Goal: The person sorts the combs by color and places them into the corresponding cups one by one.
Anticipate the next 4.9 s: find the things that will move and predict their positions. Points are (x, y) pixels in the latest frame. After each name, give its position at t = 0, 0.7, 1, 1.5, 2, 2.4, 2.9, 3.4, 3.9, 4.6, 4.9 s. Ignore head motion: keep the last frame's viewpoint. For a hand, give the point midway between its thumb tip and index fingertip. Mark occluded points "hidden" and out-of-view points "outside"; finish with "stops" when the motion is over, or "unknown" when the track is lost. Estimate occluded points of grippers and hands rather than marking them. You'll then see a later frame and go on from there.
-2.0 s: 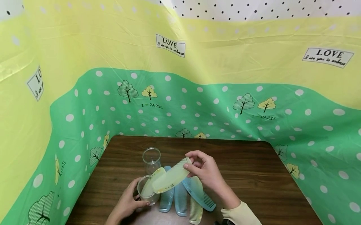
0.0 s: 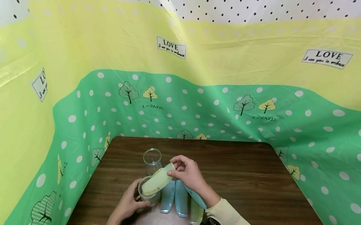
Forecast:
right hand: (174, 169) (170, 168) (169, 168) (167, 168) (167, 168) (166, 168) (165, 168) (166, 170) (169, 169) (175, 170) (178, 171)

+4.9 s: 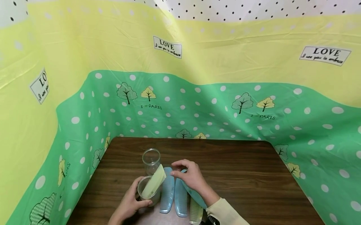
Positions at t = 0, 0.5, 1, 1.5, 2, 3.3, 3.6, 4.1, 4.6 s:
right hand: (176, 171) (180, 172) (183, 169) (187, 170) (189, 171) (196, 173) (197, 174) (198, 174) (199, 176)

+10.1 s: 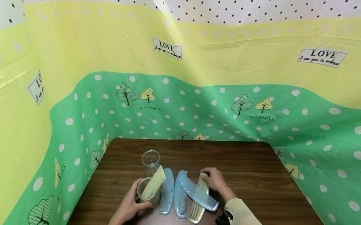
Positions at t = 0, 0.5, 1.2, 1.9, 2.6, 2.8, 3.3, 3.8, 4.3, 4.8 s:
pale yellow comb: (200, 199) (202, 196) (204, 193) (206, 189) (207, 187) (207, 186) (206, 183) (208, 178) (207, 176) (206, 175)
translucent blue comb: (197, 194) (192, 198) (183, 199) stops
right hand: (207, 176) (211, 174) (215, 170) (218, 167) (219, 166) (220, 166) (222, 165) (222, 162) (222, 160) (222, 158)

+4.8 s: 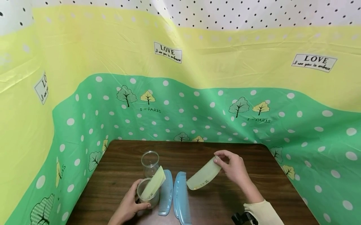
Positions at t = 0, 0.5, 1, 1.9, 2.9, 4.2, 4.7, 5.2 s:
pale yellow comb: (205, 174) (202, 170) (199, 165) (194, 160) (178, 170) (164, 177) (161, 179) (156, 182)
right hand: (220, 158) (220, 156) (218, 153) (217, 149) (198, 156) (179, 162) (173, 164) (168, 166)

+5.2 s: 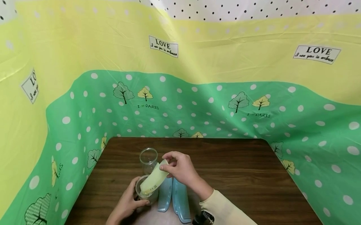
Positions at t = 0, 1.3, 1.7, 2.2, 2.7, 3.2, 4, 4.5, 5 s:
right hand: (166, 164) (160, 169) (160, 168) (166, 168) (174, 173) (181, 178) (185, 189) (186, 197) (186, 201)

